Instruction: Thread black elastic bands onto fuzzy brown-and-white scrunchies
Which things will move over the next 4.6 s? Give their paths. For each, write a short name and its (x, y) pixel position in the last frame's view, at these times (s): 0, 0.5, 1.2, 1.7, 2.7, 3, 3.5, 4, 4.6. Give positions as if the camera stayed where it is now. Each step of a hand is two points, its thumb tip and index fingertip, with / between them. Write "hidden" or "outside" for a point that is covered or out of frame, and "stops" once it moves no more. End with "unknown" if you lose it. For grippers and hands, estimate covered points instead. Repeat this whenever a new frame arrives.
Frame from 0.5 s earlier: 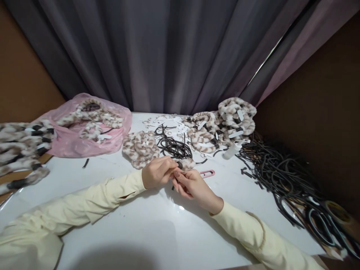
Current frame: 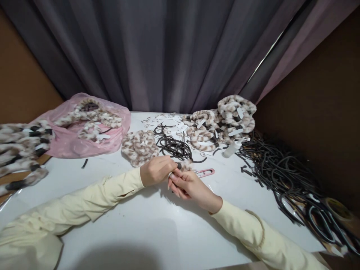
fuzzy brown-and-white scrunchie: (183, 166) (175, 164) (182, 175) (180, 166) (179, 165) (183, 164) (180, 164) (175, 167) (181, 178)
black elastic band: (178, 166) (175, 163) (178, 170) (183, 174) (179, 162) (180, 163) (177, 163) (175, 165) (178, 170)
left hand: (177, 171)/(176, 171) (174, 158)/(174, 161) (180, 165)/(175, 169) (179, 156)/(174, 159) (182, 155)/(176, 160) (178, 158)/(176, 161) (176, 164)/(179, 160) (172, 161)/(175, 165) (178, 163)/(178, 171)
right hand: (170, 173)/(173, 189) (176, 169)/(178, 179) (180, 158)/(184, 168) (189, 155)/(184, 151) (180, 164)/(174, 160) (177, 166)/(172, 172) (174, 173)/(174, 181) (183, 170)/(176, 165) (183, 158)/(189, 168)

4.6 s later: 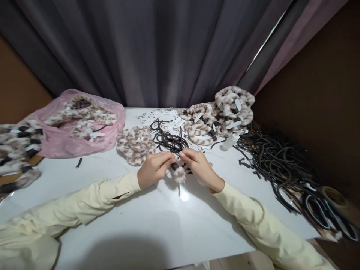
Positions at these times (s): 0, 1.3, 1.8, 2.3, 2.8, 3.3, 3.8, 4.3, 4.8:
fuzzy brown-and-white scrunchie: (178, 173) (164, 164) (177, 163) (173, 165) (176, 167) (178, 173) (173, 171) (172, 168) (170, 160)
black elastic band: (174, 166) (169, 154) (173, 163) (173, 162) (177, 162) (178, 168) (179, 167) (179, 164) (178, 159)
left hand: (174, 159)/(175, 167) (173, 146)/(167, 157) (174, 160)/(173, 163) (174, 156)/(173, 161) (174, 163)/(177, 159) (169, 167)/(180, 165) (167, 170)/(180, 163) (168, 167)/(179, 162) (174, 164)/(174, 162)
right hand: (180, 153)/(186, 163) (173, 161)/(174, 165) (176, 172)/(173, 174) (183, 164)/(174, 162) (182, 161)/(181, 168) (176, 163)/(175, 167) (172, 172)/(174, 172) (173, 168)/(175, 172) (179, 161)/(173, 158)

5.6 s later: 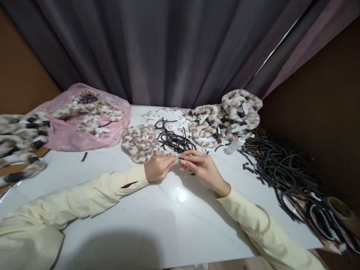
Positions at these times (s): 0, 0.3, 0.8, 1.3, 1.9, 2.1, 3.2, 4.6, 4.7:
fuzzy brown-and-white scrunchie: (173, 157) (174, 159) (175, 152) (177, 154) (170, 170) (169, 170) (172, 148) (176, 152) (175, 152)
left hand: (175, 164)/(179, 164) (175, 166)/(179, 166) (177, 163)/(180, 161) (183, 166)/(187, 165) (175, 162)/(182, 163) (175, 161)/(180, 164) (180, 163)/(182, 161) (172, 167)/(182, 163) (172, 166)/(182, 161)
right hand: (182, 161)/(179, 164) (182, 164)/(178, 163) (184, 163)/(181, 161) (185, 167)/(186, 159) (185, 165)/(185, 157) (185, 164)/(183, 160) (187, 163)/(180, 159) (184, 165)/(185, 164) (184, 164)/(185, 164)

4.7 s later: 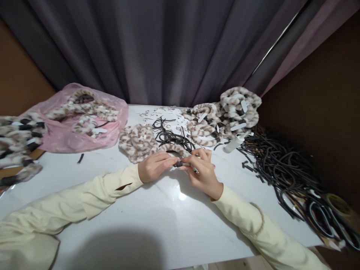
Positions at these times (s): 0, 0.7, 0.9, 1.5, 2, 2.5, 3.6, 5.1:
fuzzy brown-and-white scrunchie: (173, 151) (171, 151) (171, 152) (170, 151) (168, 150) (168, 152) (181, 159) (167, 168)
black elastic band: (178, 164) (180, 161) (173, 167) (173, 169) (179, 157) (176, 166) (225, 114) (174, 161)
left hand: (170, 166)/(180, 161) (174, 162)/(176, 157) (173, 162)/(176, 156) (173, 162)/(177, 155) (173, 161)/(175, 154) (173, 162)/(176, 155) (182, 166)/(180, 156) (172, 165)/(175, 176)
right hand: (182, 164)/(183, 164) (184, 163)/(178, 156) (184, 162)/(178, 158) (184, 158)/(182, 160) (187, 158)/(182, 159) (182, 174)/(180, 173) (233, 117)/(231, 116) (177, 159)/(175, 162)

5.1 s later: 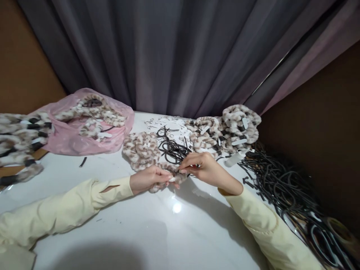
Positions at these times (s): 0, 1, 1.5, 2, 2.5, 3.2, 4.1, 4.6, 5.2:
fuzzy brown-and-white scrunchie: (170, 178) (166, 171) (170, 173) (170, 175) (169, 177) (171, 171) (177, 170) (178, 171) (174, 178)
black elastic band: (178, 172) (174, 174) (176, 176) (173, 181) (173, 185) hidden (170, 171) (164, 190) (176, 180)
left hand: (176, 175)/(177, 187) (176, 177)/(176, 185) (173, 181)/(167, 180) (171, 185)/(164, 185) (166, 188)/(168, 194) (170, 173)/(170, 172) (171, 170)/(172, 172) (166, 178)/(167, 183) (168, 182)/(171, 184)
right hand: (181, 170)/(178, 173) (176, 174)/(174, 178) (179, 176)/(174, 178) (183, 177)/(173, 180) (179, 179)/(171, 180) (188, 177)/(175, 180) (169, 175)/(175, 189) (169, 181)/(172, 198) (182, 177)/(179, 185)

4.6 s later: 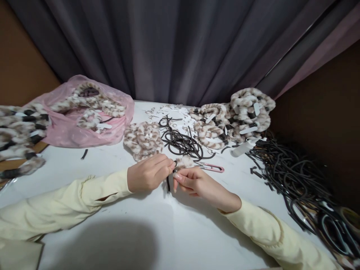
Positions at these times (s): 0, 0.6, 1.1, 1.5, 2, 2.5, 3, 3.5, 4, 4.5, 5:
fuzzy brown-and-white scrunchie: (183, 163) (179, 169) (179, 176) (167, 173) (190, 193) (181, 174) (182, 173) (173, 168) (181, 151) (186, 149) (187, 152)
black elastic band: (169, 182) (180, 171) (181, 178) (182, 186) (181, 182) (178, 170) (178, 167) (175, 167) (179, 154) (182, 149) (182, 155)
left hand: (170, 170)/(171, 174) (172, 174)/(176, 175) (175, 187)/(185, 186) (177, 192)/(184, 194) (174, 187)/(187, 188) (168, 172)/(182, 174) (170, 171)/(177, 175) (172, 166)/(175, 170) (184, 144)/(177, 151) (184, 141)/(179, 148) (181, 148)/(181, 157)
right hand: (174, 173)/(177, 190) (187, 169)/(184, 177) (178, 166)/(189, 180) (181, 176)/(191, 184) (176, 164)/(180, 172) (176, 178)/(178, 175) (180, 173)/(182, 177) (181, 173)/(174, 174) (187, 164)/(178, 157) (182, 153)/(184, 162) (182, 159)/(190, 173)

